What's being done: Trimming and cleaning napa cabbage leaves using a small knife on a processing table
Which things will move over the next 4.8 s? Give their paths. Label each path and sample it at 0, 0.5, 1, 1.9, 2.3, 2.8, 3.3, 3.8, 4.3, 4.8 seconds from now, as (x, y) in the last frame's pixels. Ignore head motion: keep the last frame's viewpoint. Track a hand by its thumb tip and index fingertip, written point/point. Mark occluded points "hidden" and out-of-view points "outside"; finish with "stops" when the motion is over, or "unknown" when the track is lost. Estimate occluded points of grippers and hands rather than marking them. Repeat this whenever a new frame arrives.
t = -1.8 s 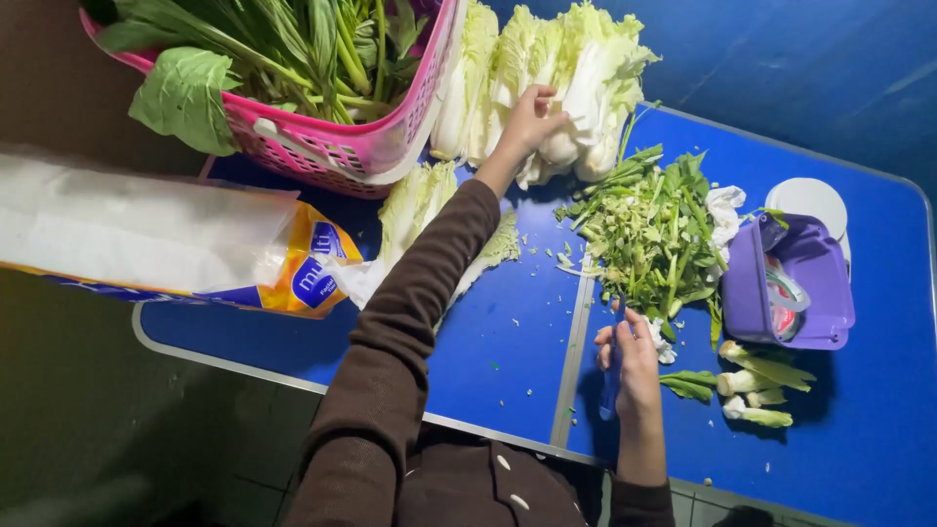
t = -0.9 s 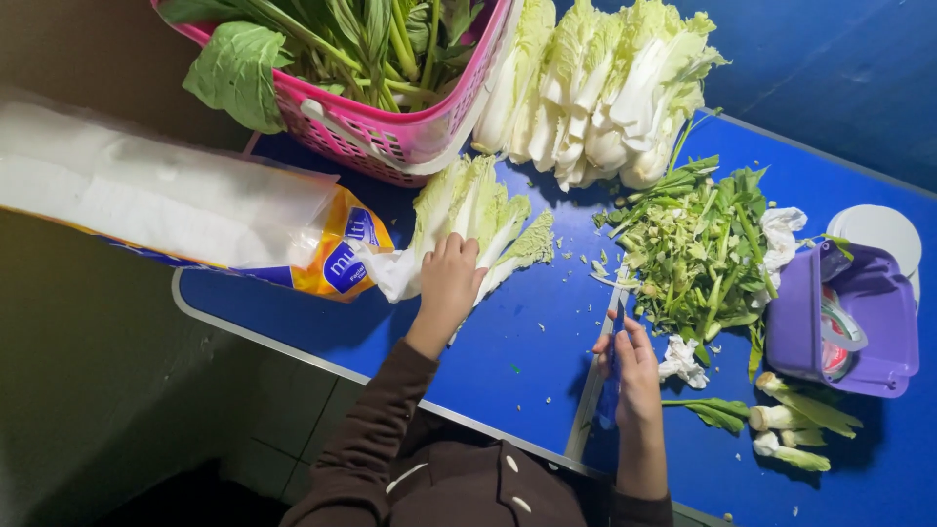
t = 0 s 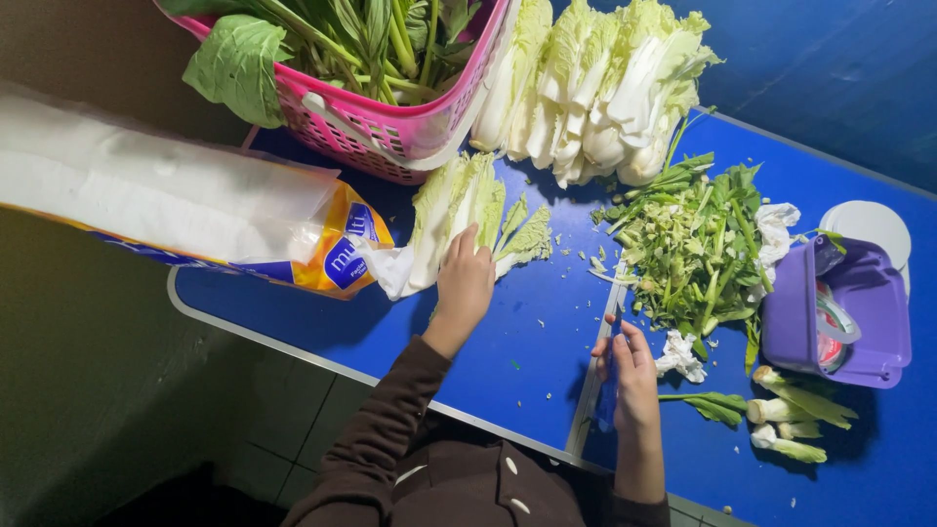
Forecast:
blue utility knife: (609, 375) (606, 373) (603, 375) (576, 346) (604, 353) (592, 336) (606, 359) (600, 359) (598, 367) (597, 380)
small napa cabbage leaf: (508, 230) (577, 261) (577, 264) (575, 265) (572, 266) (557, 259) (606, 300) (597, 293) (582, 284) (590, 295)
left hand: (491, 266)/(485, 261) (542, 303)/(539, 301) (558, 324)/(553, 314) (564, 332)/(550, 331) (563, 331)/(554, 329) (559, 326)/(546, 321) (567, 335)/(554, 322) (565, 334)/(557, 298) (559, 333)/(557, 301) (565, 345)/(568, 317)
right hand: (617, 335)/(609, 317) (611, 331)/(602, 313) (602, 341)/(596, 314) (571, 346)/(571, 306) (602, 336)/(608, 298) (586, 338)/(599, 319) (608, 335)/(613, 308) (599, 339)/(604, 307) stops

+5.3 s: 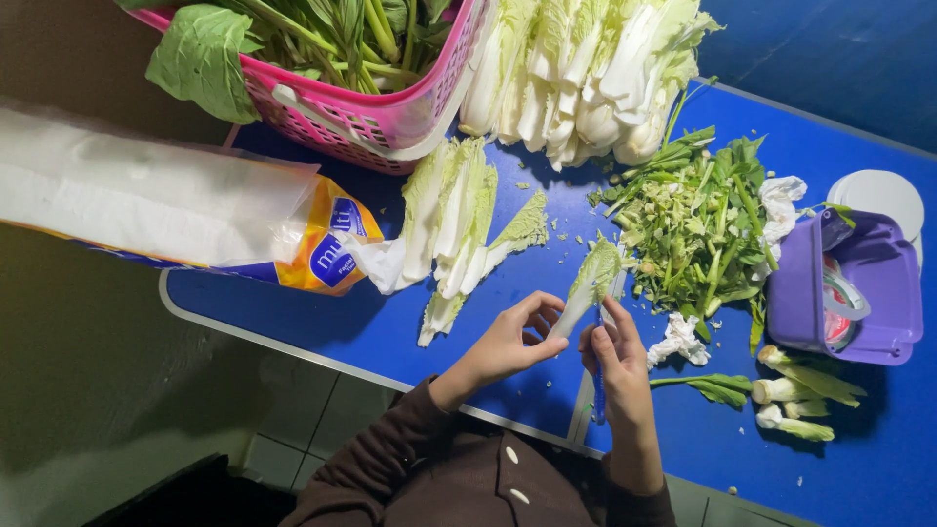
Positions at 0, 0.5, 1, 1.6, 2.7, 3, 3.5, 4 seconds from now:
blue utility knife: (597, 369) (568, 339) (588, 366) (591, 360) (598, 323) (598, 320) (611, 323) (628, 344)
small napa cabbage leaf: (586, 288) (543, 307) (543, 309) (551, 311) (541, 307) stops
left hand: (568, 343)/(568, 309) (552, 308)/(548, 305) (549, 309)/(547, 311) (556, 314)/(554, 314) (556, 298)/(553, 297) (558, 297)/(554, 296) (557, 300)/(553, 299) (551, 297)/(547, 298)
right hand: (597, 330)/(603, 295) (567, 345)/(559, 309) (589, 337)/(577, 289) (590, 324)/(587, 288) (587, 309)/(585, 255) (589, 318)/(584, 268) (606, 307)/(601, 266) (631, 300)/(636, 280)

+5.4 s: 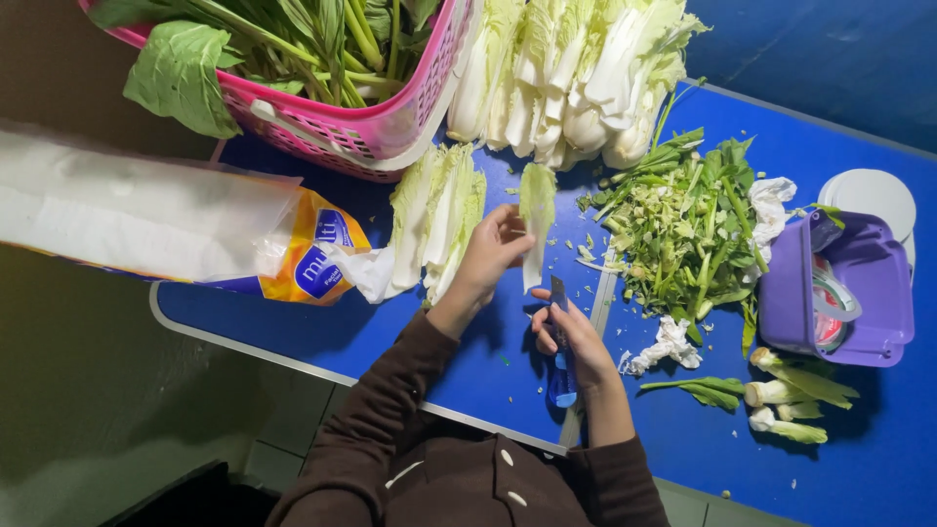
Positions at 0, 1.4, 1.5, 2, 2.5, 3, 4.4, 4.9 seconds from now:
blue utility knife: (561, 346) (559, 349) (558, 349) (560, 349) (559, 351) (560, 349) (582, 350) (619, 332)
small napa cabbage leaf: (536, 222) (605, 79) stops
ragged-edged napa cabbage leaf: (498, 245) (498, 245) (498, 245) (498, 245) (509, 258) (521, 233) (528, 298) (518, 278)
left hand: (536, 241)/(532, 213) (485, 236)/(476, 215) (479, 262)/(479, 237) (490, 278)/(487, 245) (494, 261)/(494, 246) (510, 233)/(513, 217) (506, 294)/(522, 282) (486, 287)/(501, 283)
right hand: (553, 307)/(535, 291) (553, 307)/(530, 293) (552, 307)/(530, 293) (554, 308)/(532, 292) (552, 309)/(531, 293) (554, 307)/(532, 291) (592, 311)/(587, 275) (632, 295)/(639, 260)

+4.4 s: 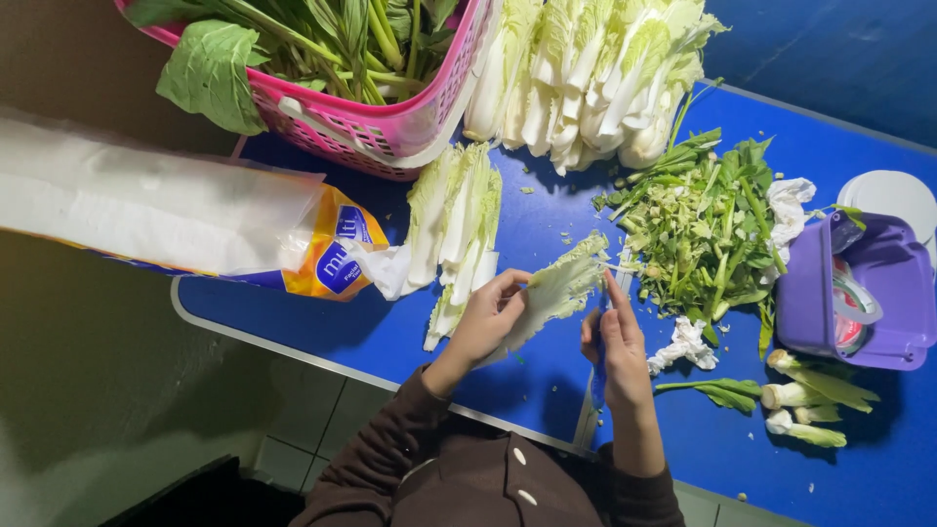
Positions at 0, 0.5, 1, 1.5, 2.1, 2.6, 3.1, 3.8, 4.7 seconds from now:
blue utility knife: (600, 348) (638, 331) (715, 297) (608, 340) (609, 345) (669, 292) (613, 309) (614, 329) (673, 327)
ragged-edged napa cabbage leaf: (548, 296) (537, 275) (524, 285) (533, 292) (538, 299) (523, 298) (533, 311) (544, 307) (532, 304)
left hand: (524, 292)/(540, 280) (504, 284)/(519, 281) (503, 284)/(511, 286) (498, 285)/(512, 278) (510, 290)/(522, 288) (494, 287)/(505, 285) (506, 303)/(520, 300) (520, 303)/(531, 307) (507, 300)/(516, 299)
right hand: (610, 309)/(605, 274) (652, 294)/(658, 259) (738, 239)/(793, 220) (610, 305)/(586, 255) (605, 301)/(591, 269) (664, 271)/(674, 232) (607, 316)/(598, 252) (607, 306)/(590, 268) (685, 277)/(707, 242)

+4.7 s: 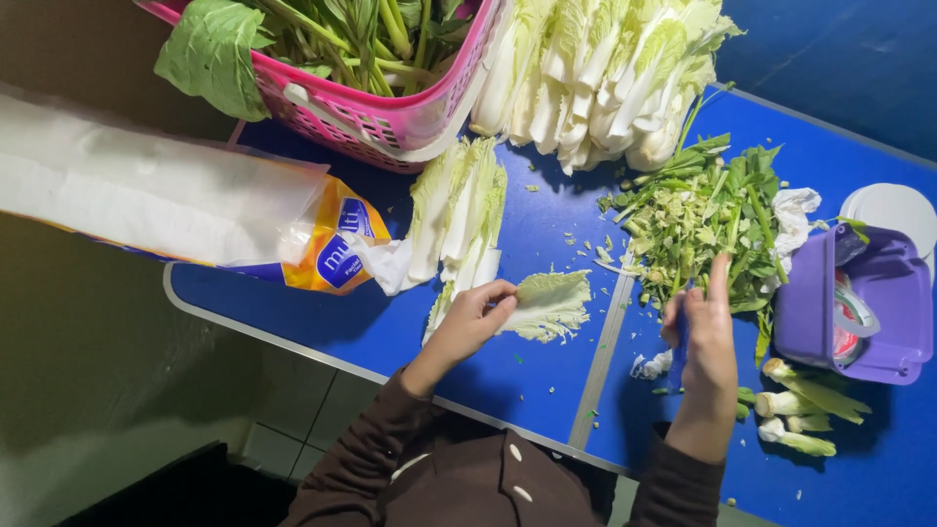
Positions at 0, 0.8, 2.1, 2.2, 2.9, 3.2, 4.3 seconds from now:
blue utility knife: (679, 334) (627, 329) (614, 325) (613, 324) (649, 322) (658, 336) (639, 344)
ragged-edged napa cabbage leaf: (540, 306) (553, 329) (552, 322) (552, 322) (544, 317) (546, 315) (544, 296)
left hand: (513, 300)/(522, 299) (530, 316)/(539, 321) (528, 312)/(537, 317) (529, 312)/(537, 317) (519, 305)/(527, 309) (520, 304)/(528, 308) (526, 308)/(527, 284)
right hand: (695, 284)/(717, 249) (624, 317)/(613, 276) (616, 326)/(599, 292) (614, 323)/(598, 290) (647, 302)/(639, 268) (657, 300)/(678, 262) (641, 309)/(640, 268)

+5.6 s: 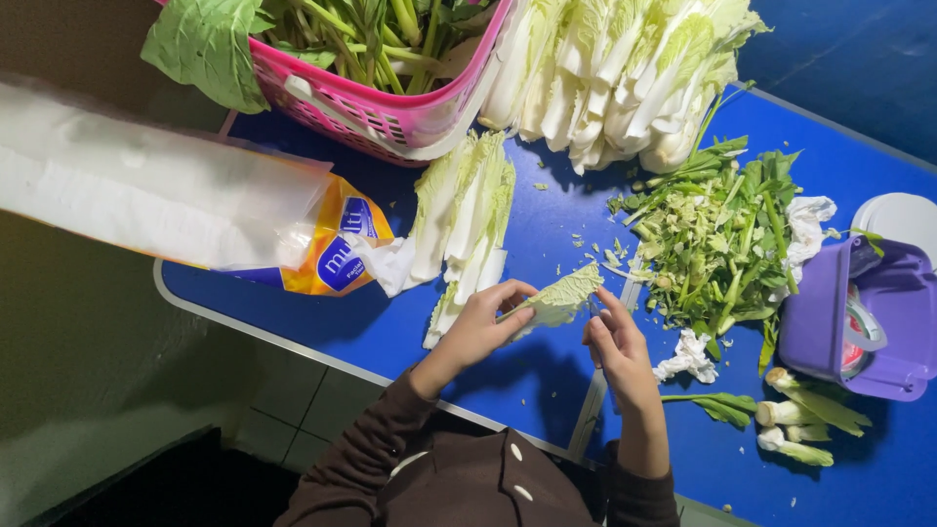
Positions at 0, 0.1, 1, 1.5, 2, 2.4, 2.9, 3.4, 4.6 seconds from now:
blue utility knife: (600, 334) (599, 331) (634, 278) (651, 310) (627, 346) (597, 362) (599, 367) (605, 360) (704, 326)
ragged-edged napa cabbage leaf: (550, 302) (550, 299) (551, 274) (544, 286) (537, 288) (538, 290) (549, 298) (561, 299) (534, 280)
left hand: (532, 311)/(540, 294) (533, 307)/(540, 292) (532, 287)/(533, 278) (522, 279)/(527, 287) (533, 285)/(537, 283) (542, 296)/(541, 280) (549, 304)/(552, 287) (554, 305)/(562, 290) (525, 288)/(529, 274)
right hand: (597, 319)/(596, 286) (597, 317)/(594, 284) (626, 270)/(632, 239) (655, 283)/(641, 269) (642, 304)/(627, 288) (618, 319)/(601, 280) (621, 314)/(600, 274) (623, 311)/(608, 273) (738, 279)/(755, 258)

